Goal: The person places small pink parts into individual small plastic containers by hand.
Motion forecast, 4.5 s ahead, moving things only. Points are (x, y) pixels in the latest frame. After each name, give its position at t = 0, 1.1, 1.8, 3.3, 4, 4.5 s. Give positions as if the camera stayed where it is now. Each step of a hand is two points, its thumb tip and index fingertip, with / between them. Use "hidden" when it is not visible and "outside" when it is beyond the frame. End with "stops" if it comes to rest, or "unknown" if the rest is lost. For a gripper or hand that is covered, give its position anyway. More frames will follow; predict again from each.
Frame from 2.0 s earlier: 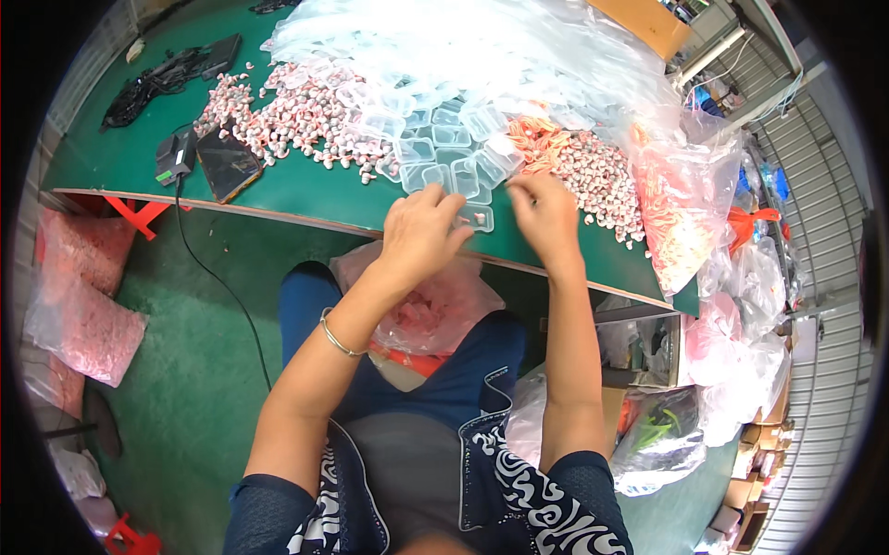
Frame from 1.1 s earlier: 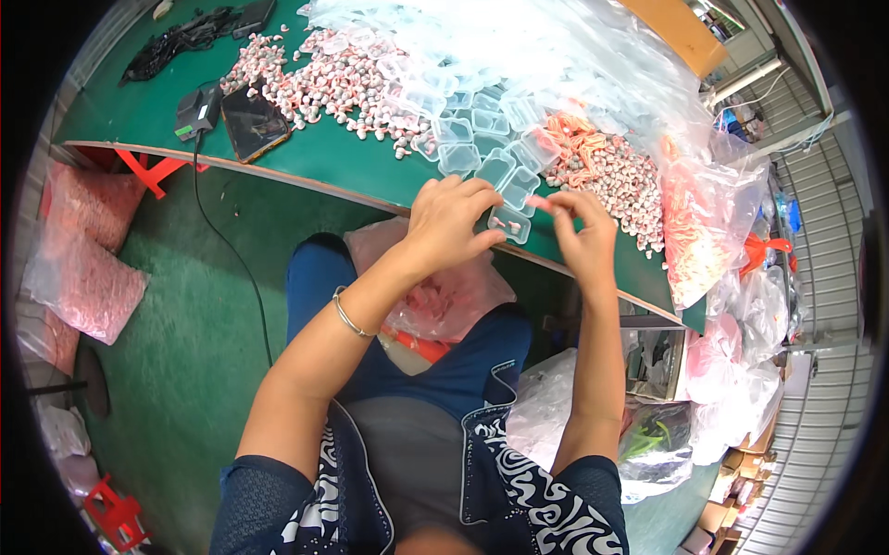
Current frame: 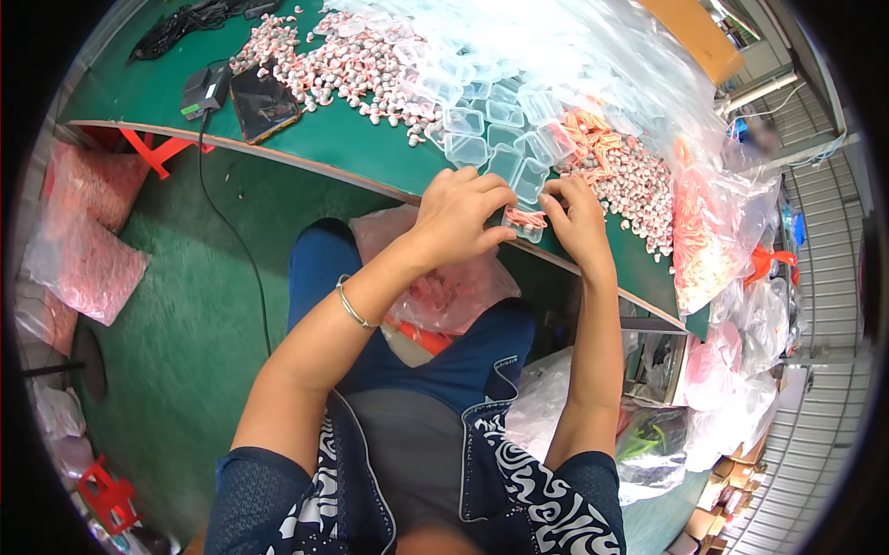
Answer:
clear hinged plastic container: (526, 208) (526, 212) (519, 214) (535, 225) (535, 225) (534, 232)
left hand: (505, 236)/(511, 205) (522, 217)/(533, 162) (495, 203)/(503, 173) (516, 231)/(537, 199) (516, 233)/(531, 205) (509, 254)/(525, 214)
right hand: (541, 197)/(546, 191) (516, 242)/(539, 207) (520, 236)/(540, 201) (532, 252)/(556, 221) (534, 251)/(558, 220) (532, 246)/(551, 221)

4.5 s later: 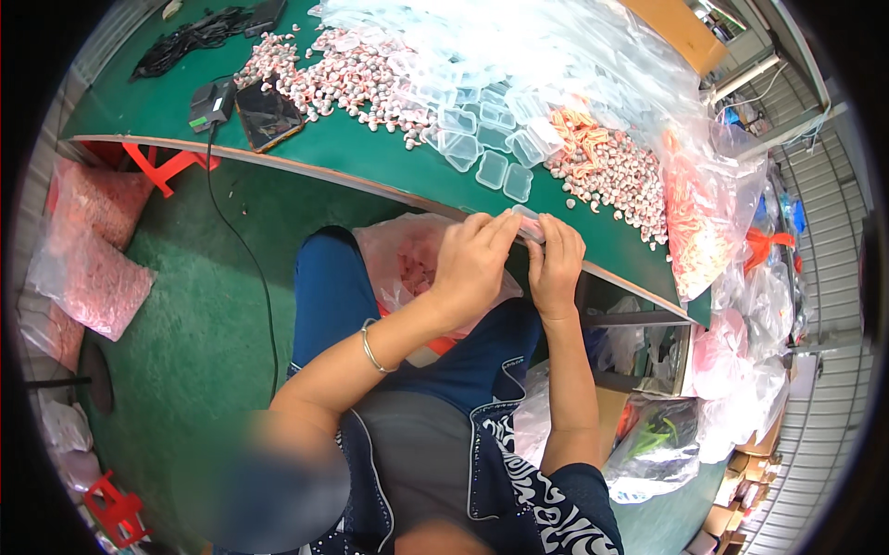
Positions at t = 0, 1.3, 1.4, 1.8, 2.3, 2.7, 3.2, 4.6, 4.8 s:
clear hinged plastic container: (528, 226) (442, 293) (442, 294) (428, 279) hidden hidden hidden hidden hidden
clear hinged plastic container: (504, 176) (506, 174) (504, 175) (507, 178) (503, 179) (509, 187) (514, 197) (527, 203) (524, 201)
small pink and white part: hidden hidden hidden hidden hidden hidden (416, 161) (510, 208) (510, 208)
small pink and white part: hidden hidden hidden hidden hidden hidden (568, 202) (527, 213) (527, 213)
left hand: (505, 247)/(518, 208) (442, 292)/(432, 290) (433, 291)/(429, 290) (422, 276)/(430, 265) (444, 227)/(449, 212) (417, 149)/(411, 143) (406, 156)/(411, 148) (503, 212)/(512, 188) (504, 213)/(511, 189)
right hand: (528, 241)/(544, 215) (516, 194)/(519, 179) (509, 197)/(513, 182) (511, 199)/(516, 178) (509, 204)/(505, 184) (513, 208)/(509, 201) (576, 205)/(578, 192) (590, 176)/(590, 167) (590, 179)/(591, 169)

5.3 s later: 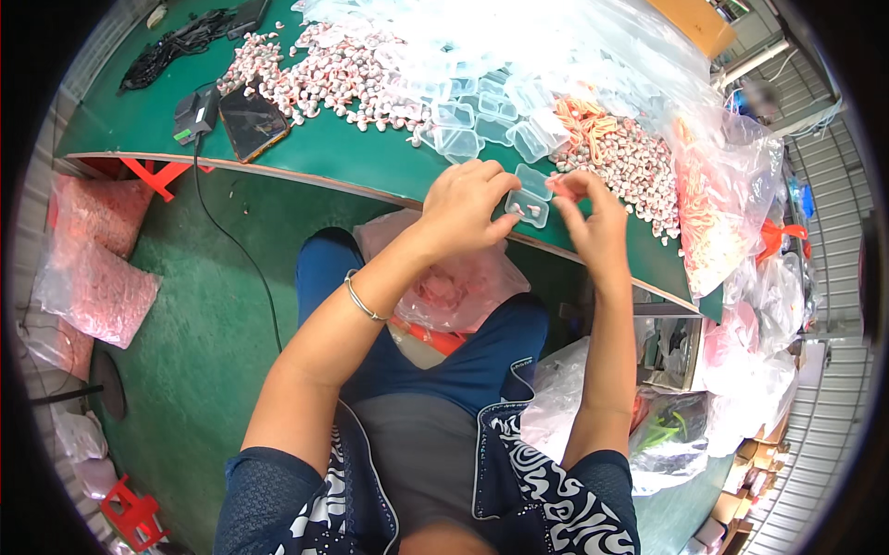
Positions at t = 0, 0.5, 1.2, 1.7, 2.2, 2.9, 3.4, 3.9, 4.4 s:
clear hinged plastic container: (531, 196) (534, 196) (537, 195) (535, 203) (531, 205) (530, 204) (530, 204) (526, 222) (526, 227)
coiled pink cord: (558, 186) (528, 200) (534, 204) (532, 204) (530, 205) (529, 204) (529, 204) hidden hidden
left hand: (511, 215)/(515, 188) (516, 216)/(517, 187) (519, 219)/(519, 187) (519, 219)/(519, 180) (514, 216)/(510, 193) (503, 229)/(513, 193) (489, 221)/(506, 185) (514, 230)/(522, 206) (520, 233)/(509, 214)
right hand: (554, 199)/(564, 188) (543, 216)/(542, 203) (548, 190)/(553, 170) (558, 204)/(560, 194) (546, 218)/(549, 201) (537, 224)/(544, 203) (532, 225)/(540, 202) (525, 239)/(537, 215) (527, 230)/(535, 217)

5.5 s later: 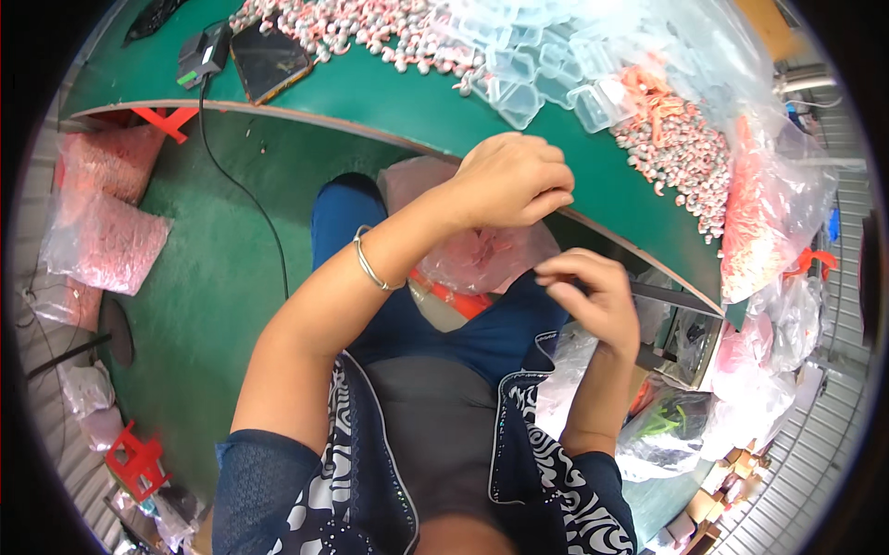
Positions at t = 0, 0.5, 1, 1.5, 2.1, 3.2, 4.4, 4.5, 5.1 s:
clear hinged plastic container: (601, 104) (596, 105) (569, 158) (558, 151) (558, 151) (551, 148) (558, 156) (560, 156) (560, 166)
coiled pink cord: hidden hidden hidden hidden hidden (588, 137) (556, 163) stops
small pink and white part: hidden hidden hidden (625, 158) (597, 166) (555, 158) hidden hidden hidden
left hand: (563, 200)/(555, 192) (555, 201)/(553, 194) (474, 102)/(474, 85) (457, 116)/(461, 110) (525, 151)/(528, 146) (536, 174)/(551, 130) (542, 182)/(559, 126) (545, 180)/(565, 116) (545, 181)/(555, 145)
right hand: (551, 285)/(543, 272) (590, 123)/(631, 78) (569, 189)/(578, 166) (626, 169)/(631, 161) (599, 167)/(603, 164) (600, 152)/(609, 137) (575, 148)/(582, 133) (581, 152)/(584, 139) (583, 188)/(587, 171)

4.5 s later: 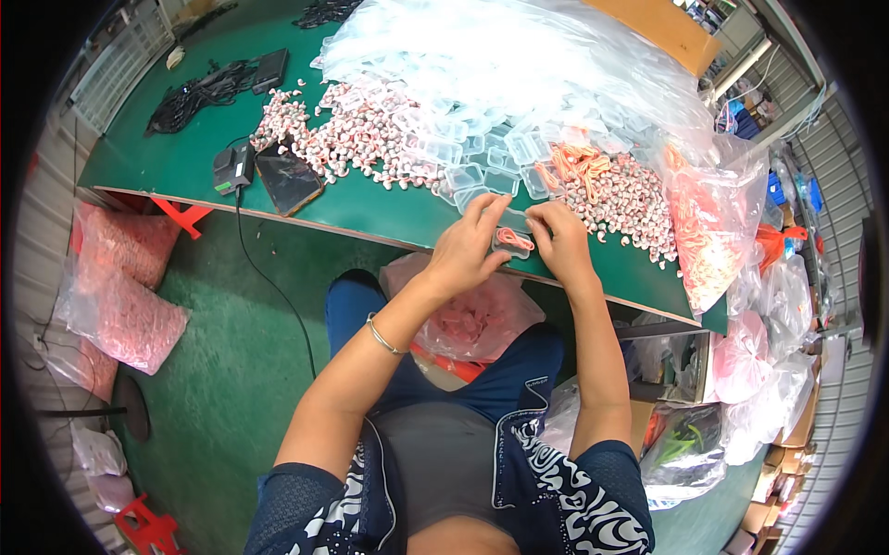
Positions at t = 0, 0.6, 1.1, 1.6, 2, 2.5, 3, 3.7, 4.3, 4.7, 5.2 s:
clear hinged plastic container: (513, 233) (514, 240) (515, 241) (515, 244) (517, 300) (468, 316) hidden hidden hidden hidden hidden
clear hinged plastic container: hidden (470, 192) (470, 192) (470, 192) (470, 192) (470, 192) (470, 192) (477, 198) (514, 227) (507, 229) (506, 230)
left hand: (506, 254)/(509, 201) (506, 255)/(507, 225) (506, 254)/(508, 230) (505, 245)/(502, 235) (511, 305)/(505, 293) (465, 313)/(460, 307) (451, 227)/(461, 203) (469, 200)/(463, 180) (508, 244)/(514, 231) (435, 203)/(440, 195) (413, 193)/(413, 178)
right hand: (531, 225)/(531, 214) (537, 254)/(537, 239) (530, 259)/(538, 237) (518, 250)/(519, 235) (527, 237)/(523, 231) (516, 241)/(516, 231) (516, 241)/(516, 232) (516, 241)/(516, 234) (524, 234)/(533, 212) (520, 241)/(524, 225) (522, 243)/(525, 228)

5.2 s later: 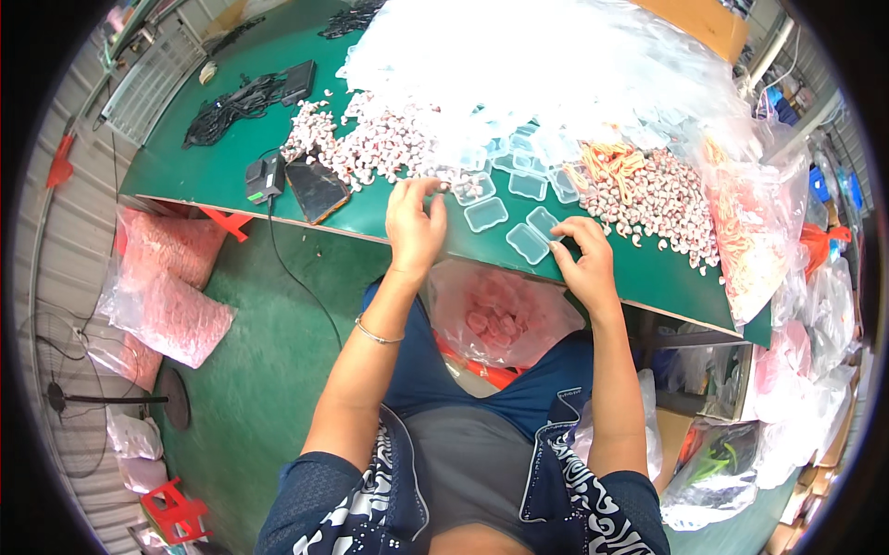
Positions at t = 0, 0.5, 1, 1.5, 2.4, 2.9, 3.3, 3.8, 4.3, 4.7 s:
coiled pink cord: hidden hidden hidden hidden (588, 162) (591, 174) (538, 240) (543, 247) stops
small pink and white part: hidden hidden hidden (607, 230) (531, 256) (531, 256) hidden hidden hidden hidden
left hand: (441, 198)/(440, 182) (446, 192)/(442, 185) (442, 190)/(441, 184) (513, 225)/(514, 217) (518, 249)/(521, 229) (529, 257)/(532, 240) (526, 254)/(531, 225) (527, 254)/(531, 235) stops
right hand: (554, 247)/(556, 232) (555, 244)/(557, 230) (554, 245)/(556, 238) (606, 231)/(611, 222) (581, 188)/(583, 181) (597, 184)/(596, 178) (557, 246)/(554, 239) (552, 253)/(551, 246) (569, 239)/(571, 223) (560, 232)/(567, 211)

